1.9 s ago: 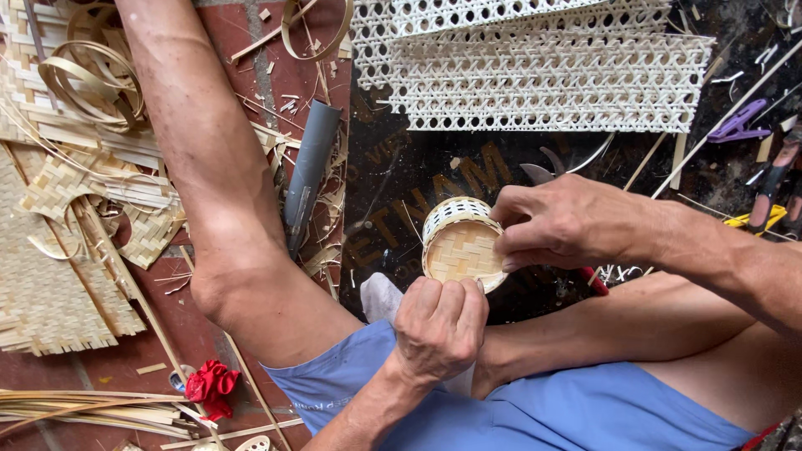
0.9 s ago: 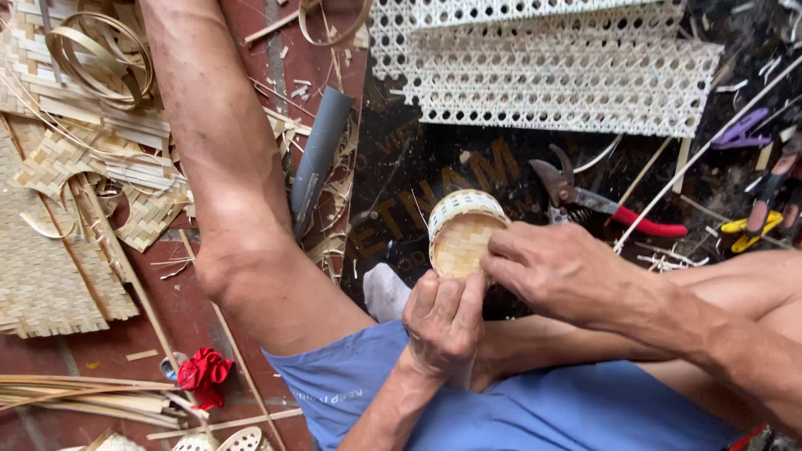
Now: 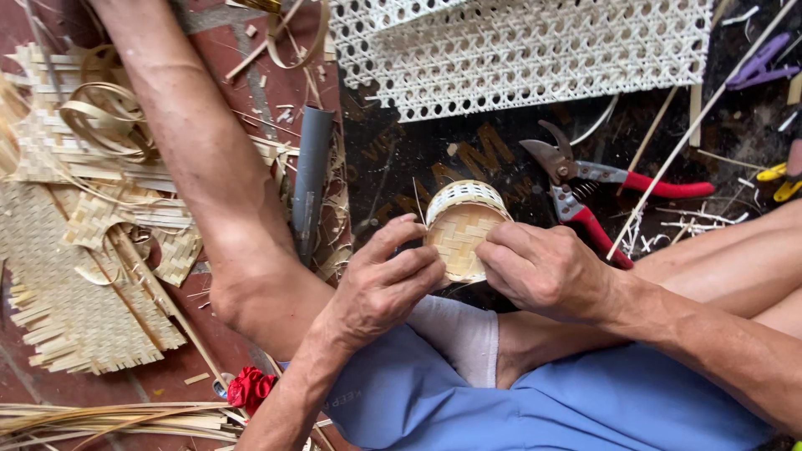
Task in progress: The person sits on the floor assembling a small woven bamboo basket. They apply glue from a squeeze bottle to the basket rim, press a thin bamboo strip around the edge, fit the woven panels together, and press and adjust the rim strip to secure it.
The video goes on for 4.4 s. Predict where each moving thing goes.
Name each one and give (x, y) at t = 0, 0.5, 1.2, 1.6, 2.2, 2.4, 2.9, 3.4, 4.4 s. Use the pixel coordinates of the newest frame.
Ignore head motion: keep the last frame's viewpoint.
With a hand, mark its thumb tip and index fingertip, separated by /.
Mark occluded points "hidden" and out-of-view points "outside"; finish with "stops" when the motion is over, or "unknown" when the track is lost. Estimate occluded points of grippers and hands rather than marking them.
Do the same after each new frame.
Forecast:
left hand: (441, 282)/(442, 265) (443, 282)/(441, 275) (452, 305)/(460, 273) (450, 295)/(456, 272) (452, 297)/(460, 273) (450, 296)/(460, 270) (474, 286)/(477, 252) (475, 288)/(482, 257) (444, 251)/(420, 221)
right hand: (486, 259)/(483, 249) (485, 263)/(482, 252) (489, 253)/(489, 249) (483, 252)/(483, 244) (490, 264)/(484, 255) (507, 269)/(489, 253) (510, 276)/(493, 251) (484, 220)/(489, 187) (505, 244)/(511, 206)

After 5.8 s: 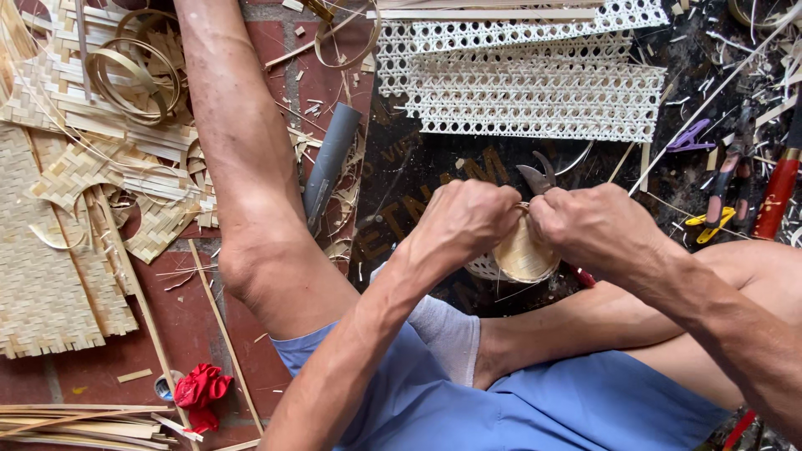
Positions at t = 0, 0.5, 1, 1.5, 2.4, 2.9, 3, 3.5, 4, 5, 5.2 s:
small round woven bamboo basket: (516, 248) (522, 242) (528, 266) (519, 279) (499, 257) (478, 277) (479, 275) (474, 267) (473, 272) (503, 284) (483, 273)
gray plastic pipe: (330, 163) (330, 163) (330, 163) (330, 163) (330, 163) (330, 163) (330, 163) (330, 163) (330, 163) (604, 356) (609, 364)
left hand: (513, 208)/(502, 212) (528, 190)/(519, 194) (508, 230)/(499, 235) (494, 256)/(501, 243) (474, 284)/(451, 232) (429, 281)/(426, 254) (442, 286)/(442, 268) (443, 289)/(444, 280) (441, 292)/(442, 284) (504, 363)/(490, 306) (464, 348)/(470, 249)
right hand: (542, 221)/(554, 216) (547, 205)/(562, 197) (535, 237)/(551, 231) (528, 260)/(529, 243) (552, 280)/(536, 255) (535, 270)/(530, 245) (520, 277)/(516, 259) (474, 309)/(468, 273) (466, 310)/(464, 277) outside/(753, 413) (791, 446)/(762, 435)

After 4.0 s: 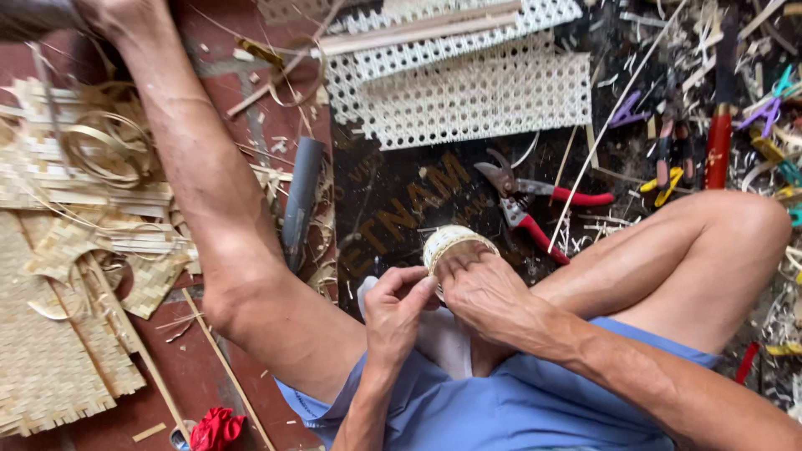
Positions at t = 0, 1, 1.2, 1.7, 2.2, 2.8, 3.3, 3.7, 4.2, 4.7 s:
small round woven bamboo basket: (459, 258) (476, 255) (463, 253) (491, 290) (500, 290) (492, 295) (487, 296) (493, 297) (495, 294) (488, 297)
gray plastic pipe: (302, 197) (587, 307) (571, 295) (557, 279) (540, 327) (522, 325) (501, 335) (509, 349) (518, 342) (540, 347)
left hand: (431, 281)/(431, 275) (493, 329)/(465, 273) (459, 327)/(446, 232) (472, 351)/(497, 257) (490, 343)/(499, 259) (486, 338)/(499, 257) (476, 344)/(496, 265) (480, 341)/(497, 258) (475, 352)/(494, 263) (481, 347)/(493, 261)
right hand: (458, 295)/(452, 265) (755, 365)/(680, 306) (738, 340)/(716, 338) (714, 375)/(718, 390) (621, 402)/(577, 379) (562, 377)/(529, 363) (545, 383)/(507, 351) (591, 380)/(541, 352) (586, 372)/(539, 351) (618, 409)/(582, 378)

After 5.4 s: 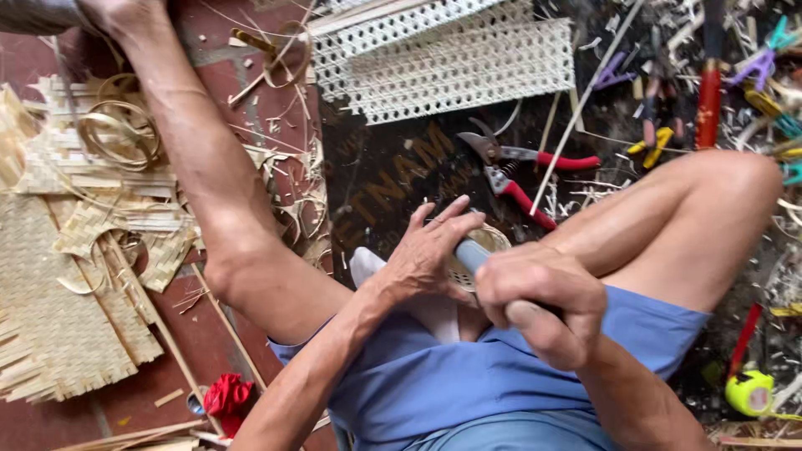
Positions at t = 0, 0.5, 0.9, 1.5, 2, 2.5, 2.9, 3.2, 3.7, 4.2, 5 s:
small round woven bamboo basket: (480, 256) (476, 249) (471, 257) (478, 255) (479, 250) (478, 255) (475, 253) (478, 251) (478, 255) (439, 249) (435, 241)
gray plastic pipe: (482, 266) (472, 270) (483, 252) (484, 276) (476, 274) (496, 260) (482, 246) (495, 255) (512, 277) (288, 95) (267, 176)
left hand: (471, 299)/(479, 219) (472, 297)/(483, 224) (468, 304)/(476, 223) (471, 295)/(481, 222) (464, 300)/(479, 220) (468, 303)/(480, 223) (469, 298)/(475, 219) (471, 291)/(479, 216) (468, 300)/(473, 217) (430, 250)/(423, 220) (419, 276)/(397, 226)
right hand: (518, 309)/(504, 311) (507, 319)/(496, 321) (506, 304)/(500, 308) (506, 298)/(487, 305) (508, 287)/(491, 293) (559, 314)/(541, 319) (496, 280)/(496, 293) (515, 282)/(496, 287) (574, 257)/(552, 254) (323, 82)/(329, 51) outside

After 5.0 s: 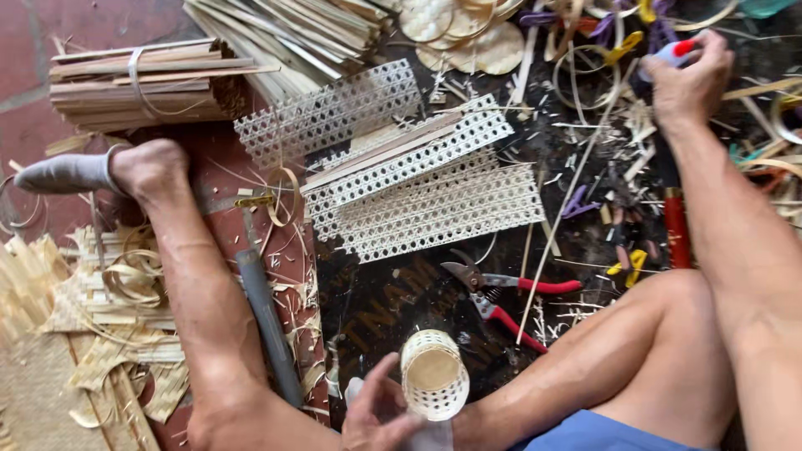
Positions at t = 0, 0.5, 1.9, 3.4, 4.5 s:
small round woven bamboo basket: (434, 373) (451, 362) outside outside outside
glue squeeze bottle with red nozzle: (667, 58) (650, 190) outside outside outside
left hand: (419, 416)/(395, 357) (447, 398)/(431, 324) outside/(412, 422) outside outside
right hand: (650, 54)/(711, 6) (629, 214)/(650, 180) outside/(463, 448) outside outside

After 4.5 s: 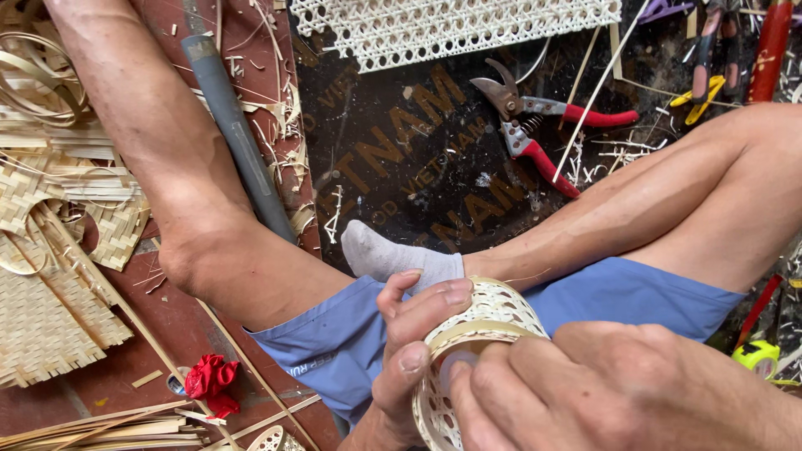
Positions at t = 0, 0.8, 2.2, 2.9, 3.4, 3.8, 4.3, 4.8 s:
small round woven bamboo basket: (482, 363) (473, 356) (446, 252) (443, 254) (464, 257) (489, 267) (499, 261) (505, 253)
glue squeeze bottle with red nozzle: (459, 370) (458, 325) (541, 318) (592, 275) (572, 269) (547, 273) (554, 268) (572, 254)
left hand: (493, 375)/(419, 351) (528, 388)/(429, 326) (363, 270)/(472, 223) (372, 283)/(445, 232) (391, 272)/(468, 228) (407, 272)/(495, 234) (419, 269)/(514, 232) (419, 261)/(523, 234)
right hand: (523, 399)/(497, 367) (515, 379)/(512, 344) (548, 346)/(539, 279) (584, 285)/(600, 238) (577, 278)/(590, 242) (546, 284)/(581, 247) (550, 280)/(574, 226) (550, 252)/(572, 190)

